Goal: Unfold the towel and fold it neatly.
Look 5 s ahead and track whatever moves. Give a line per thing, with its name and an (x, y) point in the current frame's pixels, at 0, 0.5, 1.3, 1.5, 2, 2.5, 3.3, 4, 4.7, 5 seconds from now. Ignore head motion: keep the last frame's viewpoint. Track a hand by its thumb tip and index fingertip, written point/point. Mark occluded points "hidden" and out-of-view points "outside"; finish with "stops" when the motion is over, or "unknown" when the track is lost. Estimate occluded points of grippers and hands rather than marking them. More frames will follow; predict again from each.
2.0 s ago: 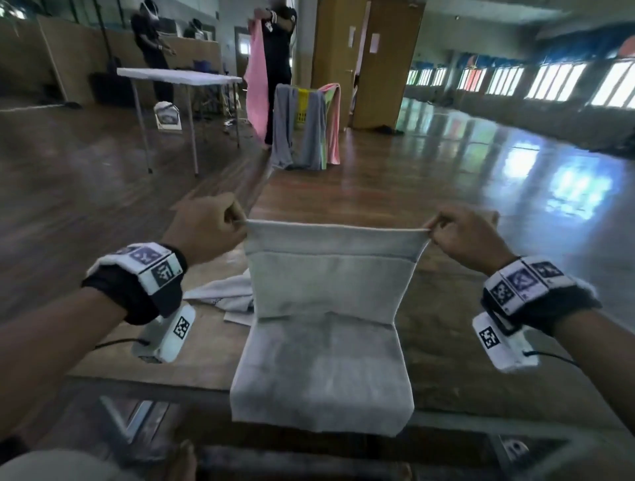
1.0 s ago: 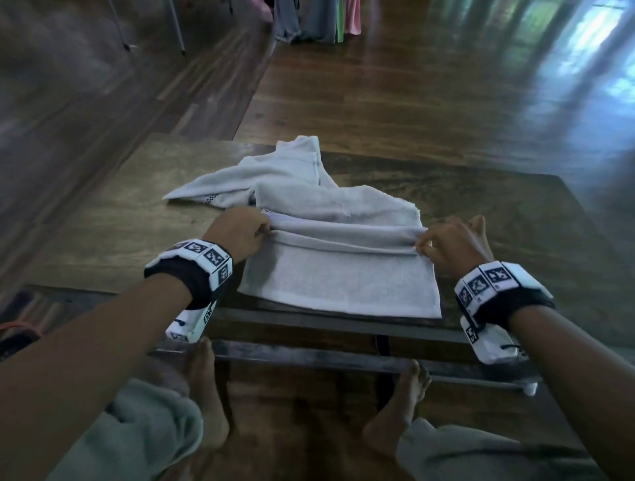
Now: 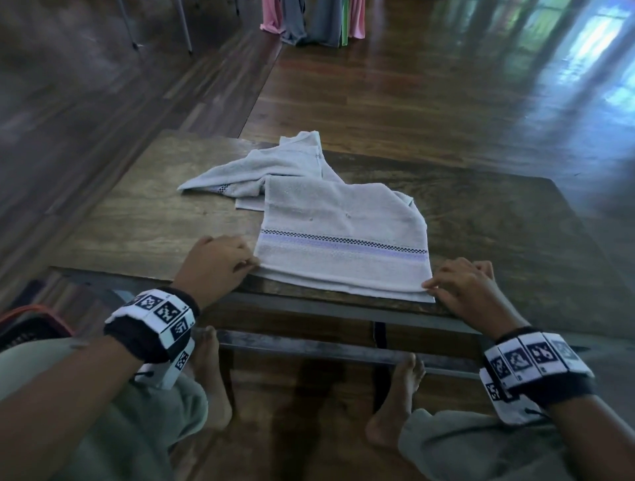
white towel with checkered stripe: (343, 238) (343, 239) (344, 236) (346, 230) (378, 193) (405, 191) (368, 268) (342, 248) stops
left hand: (255, 265)/(255, 265) (256, 283)/(260, 271) (256, 272)/(261, 268) (255, 251)/(260, 245) (236, 60)/(232, 62) outside (155, 80)/(197, 106) (251, 182)/(252, 178) (255, 247)/(257, 248) (256, 237)/(258, 232)
right hand: (433, 298)/(427, 292) (429, 303)/(422, 295) (443, 290)/(441, 285) (452, 275)/(449, 270) (588, 109)/(578, 104) outside (613, 141)/(589, 143) (445, 208)/(437, 207) (421, 269)/(415, 267) (450, 246)/(443, 240)

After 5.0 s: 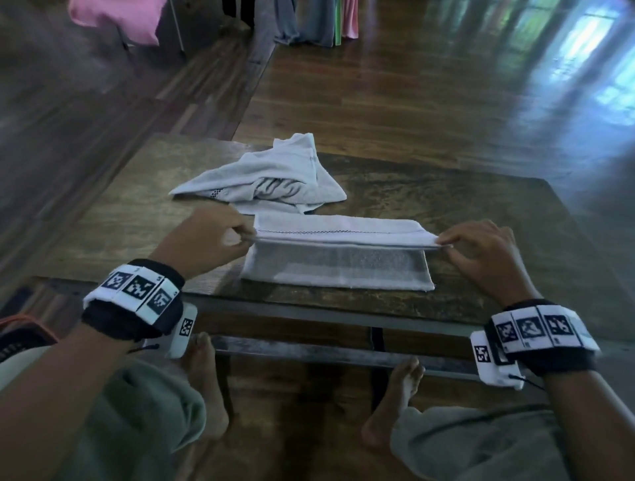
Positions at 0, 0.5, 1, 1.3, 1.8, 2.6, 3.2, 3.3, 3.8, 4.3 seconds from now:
white towel with checkered stripe: (339, 251) (338, 253) (341, 246) (347, 263) (334, 275) (296, 254) (298, 255) (310, 255) (340, 266) (296, 256)
left hand: (249, 244)/(252, 239) (247, 286)/(258, 271) (250, 254)/(257, 246) (224, 202)/(233, 200) (259, 220)/(261, 217) (309, 273)/(312, 266) (374, 329)/(365, 315) (386, 327)/(378, 318) (321, 266)/(312, 261) (240, 252)/(224, 257)
right hand: (447, 251)/(440, 245) (431, 298)/(421, 281) (439, 268)/(433, 257) (476, 222)/(470, 218) (418, 242)/(413, 236) (389, 249)/(383, 248) (392, 253)/(394, 251) (403, 250)/(402, 245) (401, 222)/(387, 217) (287, 200)/(290, 204)

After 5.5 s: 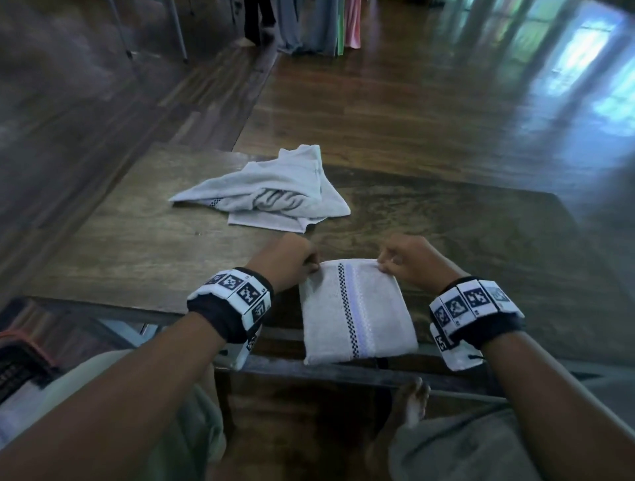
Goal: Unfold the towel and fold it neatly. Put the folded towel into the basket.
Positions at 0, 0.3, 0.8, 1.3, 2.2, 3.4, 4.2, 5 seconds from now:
white towel with checkered stripe: (354, 309) (357, 308) (356, 306) (355, 306) (353, 308) (322, 303) outside outside
left hand: (316, 263)/(314, 265) (318, 266)/(316, 267) (315, 254)/(317, 253) (344, 285)/(329, 255) (320, 294)/(298, 307) (212, 264)/(232, 232) outside outside
right hand: (382, 267)/(384, 266) (383, 258)/(383, 259) (379, 257)/(375, 259) (365, 291)/(373, 261) (383, 290)/(407, 306) (422, 299)/(422, 295) outside (4, 417)/(23, 419)

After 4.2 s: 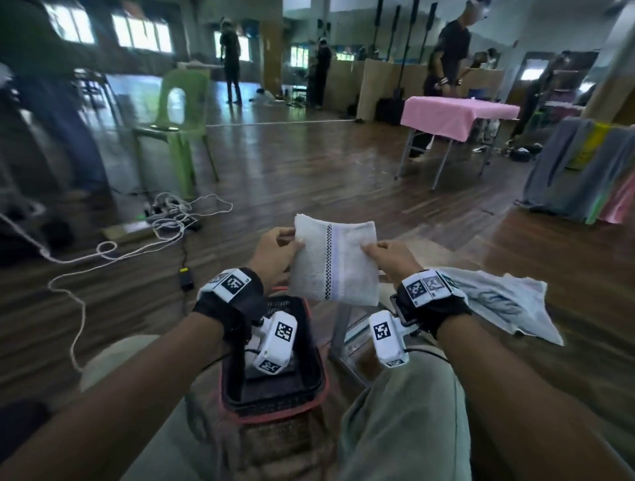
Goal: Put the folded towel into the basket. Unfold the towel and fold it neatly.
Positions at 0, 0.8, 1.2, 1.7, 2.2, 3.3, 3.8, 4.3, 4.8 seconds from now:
white towel with checkered stripe: (334, 261) (269, 341) (266, 336) (266, 336) (266, 339) (266, 341) (267, 337) (267, 337) hidden
left hand: (302, 239)/(299, 232) (249, 338)/(250, 347) (247, 332)/(250, 336) (246, 332)/(242, 333) (244, 324)/(243, 327) (260, 337)/(253, 326) (261, 333)/(251, 343) (288, 237)/(277, 243) (402, 230)/(382, 232)
right hand: (360, 247)/(361, 258) (287, 326)/(289, 333) (284, 323)/(282, 330) (284, 322)/(283, 325) (277, 317)/(281, 321) (270, 337)/(278, 322) (275, 334)/(287, 339) (313, 250)/(330, 261) (448, 241)/(462, 252)

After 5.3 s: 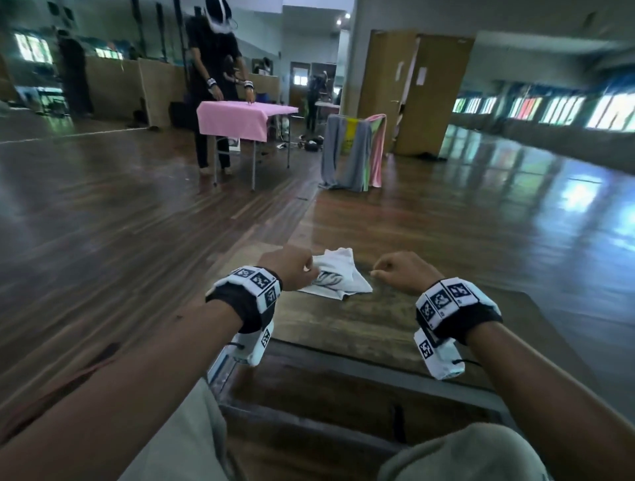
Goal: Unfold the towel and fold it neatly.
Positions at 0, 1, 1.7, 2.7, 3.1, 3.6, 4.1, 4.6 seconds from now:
white towel with checkered stripe: (335, 275) (320, 273) (354, 244) (380, 234) (420, 200) (445, 126) (392, 225) (399, 142)
left hand: (319, 269)/(308, 272) (291, 273)/(291, 274) (322, 196)/(320, 199) (343, 72)/(331, 83) outside/(312, 3) outside (317, 96)/(319, 102) (323, 31)/(320, 33)
right hand: (370, 273)/(373, 278) (330, 270)/(328, 270) (380, 191)/(377, 192) (530, 121)/(526, 125) (630, 18)/(618, 12) outside (510, 115)/(506, 113) (539, 45)/(535, 38)

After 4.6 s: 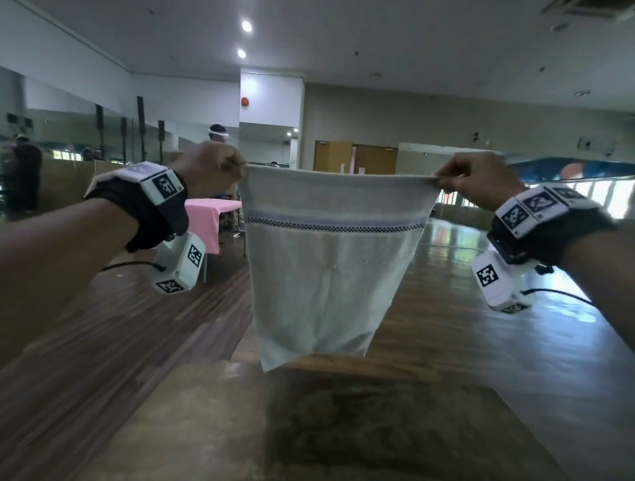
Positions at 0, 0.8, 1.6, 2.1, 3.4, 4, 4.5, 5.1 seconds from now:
white towel with checkered stripe: (329, 263) (318, 430) (312, 461) (311, 462) (320, 427) (329, 418) (330, 417) outside
left hand: (244, 168)/(242, 168) (236, 362)/(232, 365) (248, 388)/(247, 391) (256, 391)/(253, 392) (245, 364)/(244, 357) (253, 325)/(253, 323) (248, 405)/(250, 402) (241, 455)/(240, 457)
right hand: (436, 182)/(431, 177) (412, 366)/(409, 366) (365, 397)/(363, 398) (354, 397)/(354, 396) (406, 374)/(405, 374) (414, 347)/(411, 345) (420, 412)/(416, 408) (393, 465)/(388, 461)

